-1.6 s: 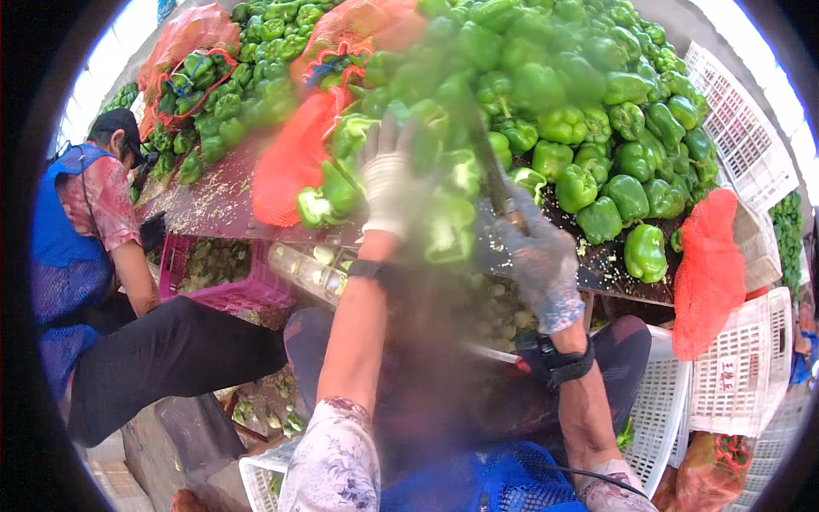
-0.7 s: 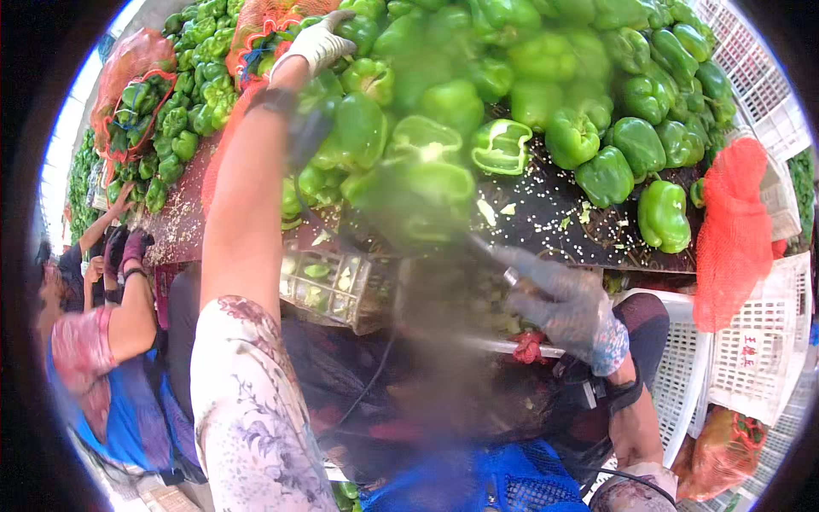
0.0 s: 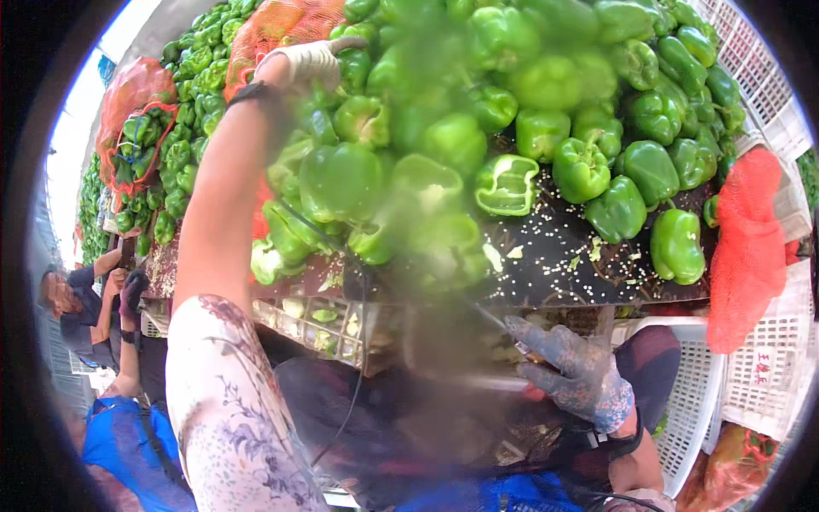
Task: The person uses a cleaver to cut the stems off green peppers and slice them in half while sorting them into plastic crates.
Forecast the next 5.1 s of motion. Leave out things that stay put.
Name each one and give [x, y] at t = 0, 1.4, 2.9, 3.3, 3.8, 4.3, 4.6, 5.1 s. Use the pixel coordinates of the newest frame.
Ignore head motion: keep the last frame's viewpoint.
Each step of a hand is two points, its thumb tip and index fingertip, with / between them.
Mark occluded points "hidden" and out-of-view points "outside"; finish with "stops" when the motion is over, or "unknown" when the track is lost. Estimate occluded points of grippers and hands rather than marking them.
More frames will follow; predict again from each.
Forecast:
cleaver with dark blade: [454, 292] [632, 337] [480, 212] [597, 213] [660, 240] [647, 328] [582, 299] [599, 291]
green bell pepper: [351, 68] [565, 252] [389, 128] hidden hidden hidden hidden hidden
green bell pepper: hidden hidden hidden [512, 44] [516, 54] [561, 245] [571, 247] [557, 231]
left hand: [333, 85]/[366, 45] [579, 306]/[552, 204] [440, 171]/[408, 115] [513, 91]/[499, 34] [518, 92]/[492, 19] [560, 289]/[541, 197] [559, 285]/[536, 201] [550, 253]/[531, 187]
right hand: [533, 372]/[519, 328] [622, 391]/[645, 349] [516, 299]/[523, 238] [610, 318]/[626, 271] [643, 350]/[669, 306] [630, 387]/[656, 350] [586, 339]/[588, 308] [599, 366]/[613, 326]

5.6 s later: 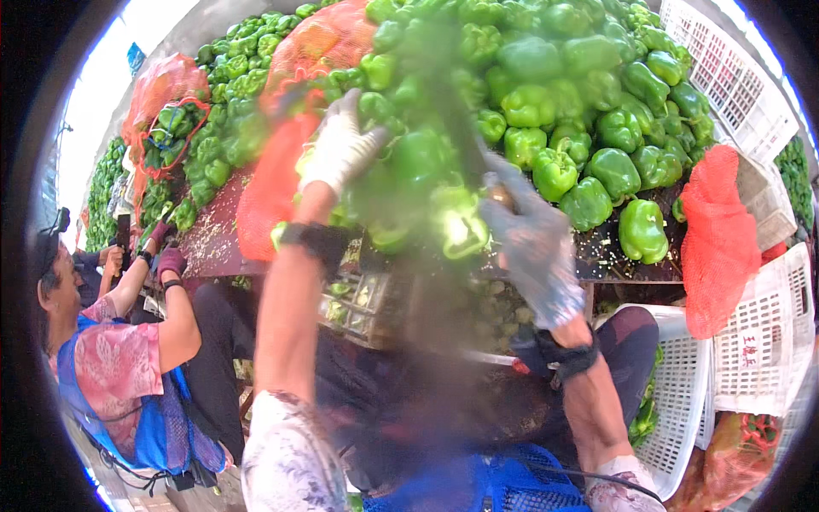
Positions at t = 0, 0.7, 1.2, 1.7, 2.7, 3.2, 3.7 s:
cleaver with dark blade: [467, 138] [580, 189] [553, 188] [601, 266] [576, 270] [538, 172] [557, 196]
green bell pepper: hidden hidden [399, 65] [536, 227] [538, 216] [357, 54] hidden
left hand: [385, 129]/[353, 89] [422, 112]/[399, 98] [409, 39]/[383, 19] [522, 212]/[508, 205] [565, 228]/[522, 199] [369, 47]/[347, 47] [461, 62]/[446, 67]
right hand: [490, 202]/[494, 160] [596, 289]/[610, 246] [563, 293]/[582, 250] [597, 327]/[618, 284] [573, 340]/[585, 304] [553, 281]/[571, 231] [573, 296]/[588, 250]

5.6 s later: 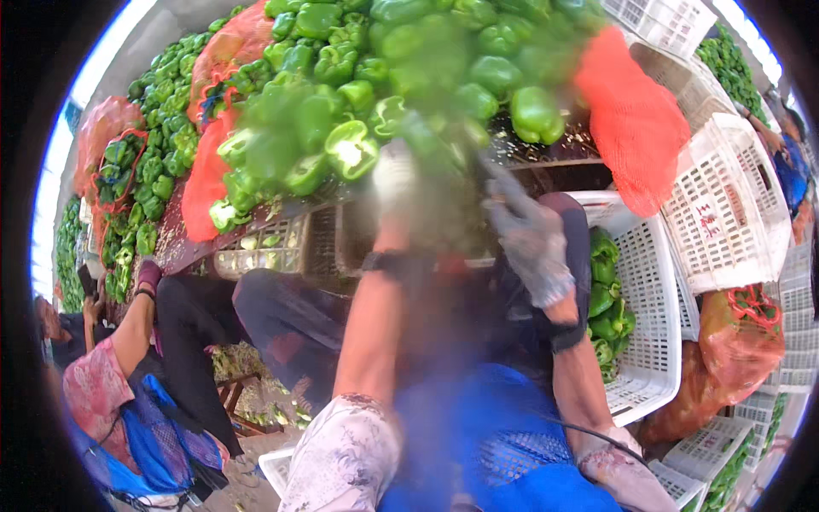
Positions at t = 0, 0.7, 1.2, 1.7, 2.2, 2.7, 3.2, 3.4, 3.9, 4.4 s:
cleaver with dark blade: [467, 147] [339, 138] [286, 84] [433, 68] [440, 81] [468, 77] [473, 131] [484, 76] [489, 131] [396, 69]
green bell pepper: [429, 138] [263, 112] [241, 77] [308, 45] stops
green bell pepper: hidden hidden hidden hidden [343, 67] [419, 86] [433, 128] [434, 132] [418, 131] [357, 49]
left hand: [408, 126]/[421, 136] [291, 107]/[269, 105] [252, 73]/[222, 81] [325, 40]/[300, 30] [338, 52]/[338, 52] [408, 110]/[400, 98] [413, 131]/[398, 121] [414, 137]/[400, 124] [424, 144]/[408, 129] [380, 55]/[347, 46]
right hand: [499, 199]/[500, 167] [384, 213]/[382, 169] [322, 168]/[314, 124] [460, 133]/[468, 107] [467, 146]/[472, 111] [481, 151]/[490, 116] [491, 185]/[496, 147] [490, 165]/[497, 125] [507, 204]/[505, 168] [424, 120]/[428, 85]

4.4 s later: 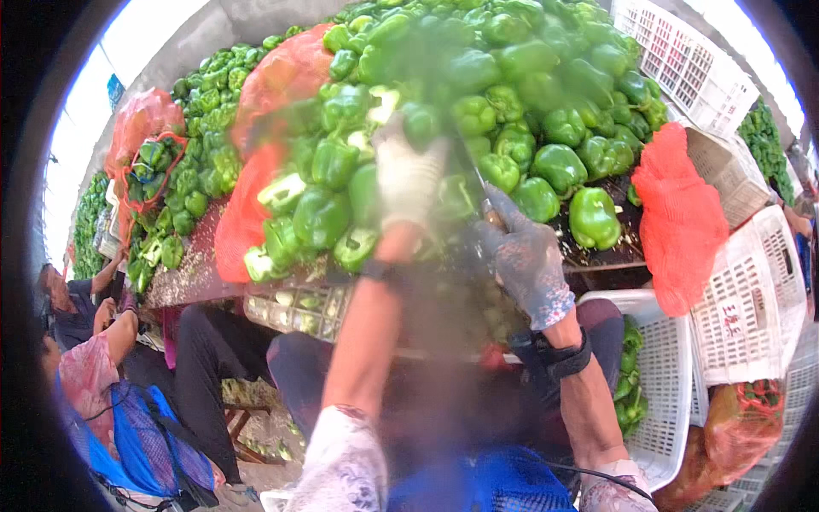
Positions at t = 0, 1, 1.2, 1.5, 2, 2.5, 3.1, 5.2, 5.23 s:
cleaver with dark blade: [466, 166] [511, 153] [526, 158] [540, 275] [503, 272] [528, 258] [440, 163] [502, 256] [497, 254]
green bell pepper: hidden [400, 82] [461, 190] [493, 251] [494, 246] [476, 248] [386, 120] hidden hidden
left hand: [445, 139]/[409, 118] [417, 103]/[392, 70] [478, 221]/[453, 172] [499, 278]/[467, 235] [473, 267]/[460, 248] [471, 257]/[452, 235] [415, 144]/[365, 120] [463, 233]/[451, 219] [465, 233]/[454, 218]
right hand: [489, 232]/[495, 189] [532, 232]/[542, 199] [544, 250]/[557, 208] [539, 326]/[545, 291] [509, 314]/[514, 289] [542, 325]/[545, 297] [471, 242]/[472, 197] [512, 303]/[508, 266] [513, 302]/[510, 266]

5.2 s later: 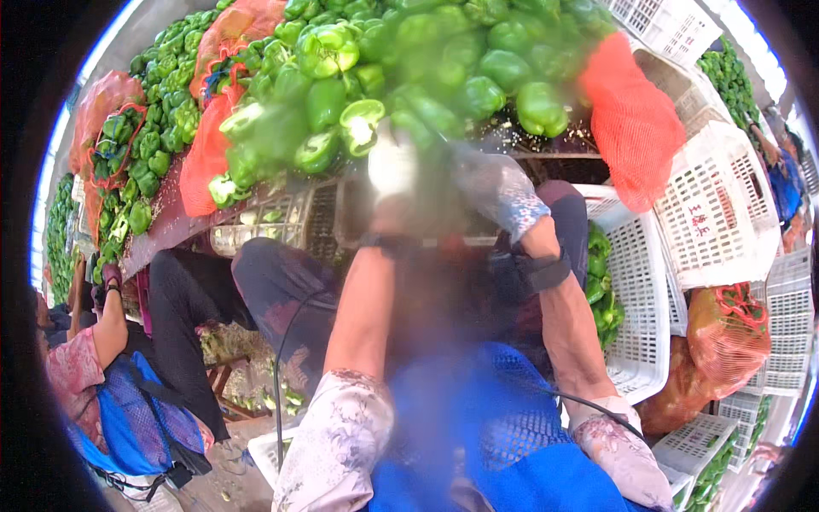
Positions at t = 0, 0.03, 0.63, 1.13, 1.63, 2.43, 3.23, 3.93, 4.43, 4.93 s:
cleaver with dark blade: [438, 134] [432, 133] [431, 140] [364, 117] [536, 96] [537, 131] [649, 140] [648, 97] [615, 102] [598, 86]
empty red mesh bag: [635, 122] [635, 122] [635, 122] [635, 122] [635, 122] [635, 122] [639, 140] [640, 125] [647, 116] [645, 120]
green bell pepper: [422, 118] [417, 117] [385, 107] [228, 122] [242, 114] [236, 119] stops
light green bell pepper: [541, 110] [541, 110] [541, 110] [541, 110] [541, 110] [535, 108] [607, 97] stops
dark green bell pepper: [482, 99] [482, 99] [482, 99] [482, 99] [482, 99] [482, 99] [537, 103] [570, 97] [561, 61] [529, 81]
left hand: [402, 129]/[392, 122] [404, 128]/[394, 121] [403, 115]/[363, 109] [221, 130]/[212, 128] [280, 93]/[280, 86] [533, 107]/[504, 99] [556, 118]/[508, 90] [587, 113]/[556, 90] [563, 66]/[562, 47] [556, 67]/[540, 66]
right hand: [453, 177]/[445, 144] [453, 176]/[446, 144] [457, 212]/[462, 166] [419, 210]/[411, 152] [544, 186]/[564, 148] [550, 157]/[555, 142] [645, 155]/[652, 147] [648, 128]/[653, 122] [617, 142]/[624, 129] [596, 119]/[604, 106]

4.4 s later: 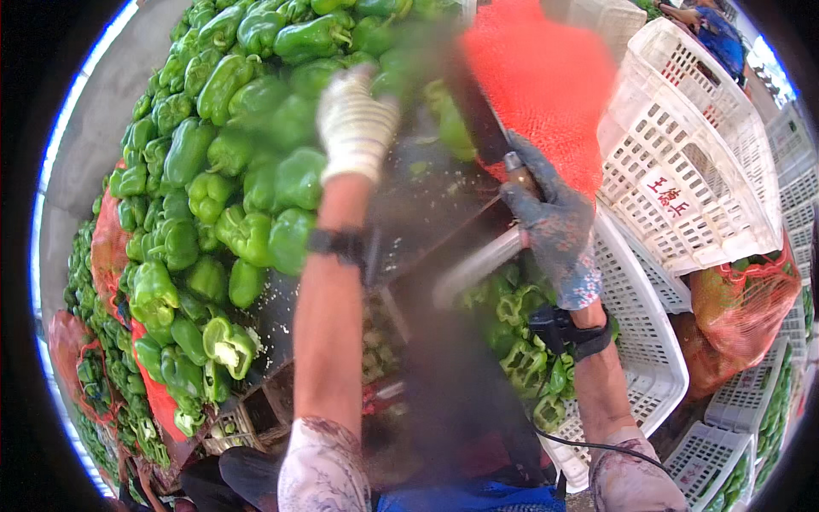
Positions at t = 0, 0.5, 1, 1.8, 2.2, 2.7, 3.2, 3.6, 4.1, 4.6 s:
cleaver with dark blade: [476, 109] [438, 101] [416, 103] [373, 145] [420, 130] [314, 138] [345, 169] [393, 199] [350, 235] [392, 211]
dark green bell pepper: [381, 90] [374, 129] [360, 125] [362, 122] [387, 131] hidden hidden hidden hidden hidden
green bell pepper: [302, 179] hidden hidden hidden [311, 185] [351, 182] [348, 181] [355, 178] [397, 176] [397, 176]
left hand: [388, 93]/[374, 67] [395, 89]/[378, 98] [329, 113]/[329, 104] [327, 125]/[327, 95] [278, 152]/[281, 126] [322, 162]/[314, 146] [317, 171]/[313, 162] [322, 145]/[322, 134] [358, 146]/[373, 93] [356, 145]/[372, 99]
right hand: [507, 178]/[514, 141] [458, 160]/[466, 124] [423, 132]/[426, 112] [386, 175]/[385, 153] [439, 170]/[442, 138] [373, 203]/[367, 150] [387, 230]/[375, 185] [447, 248]/[438, 211] [428, 290]/[411, 248] [476, 270]/[461, 230]

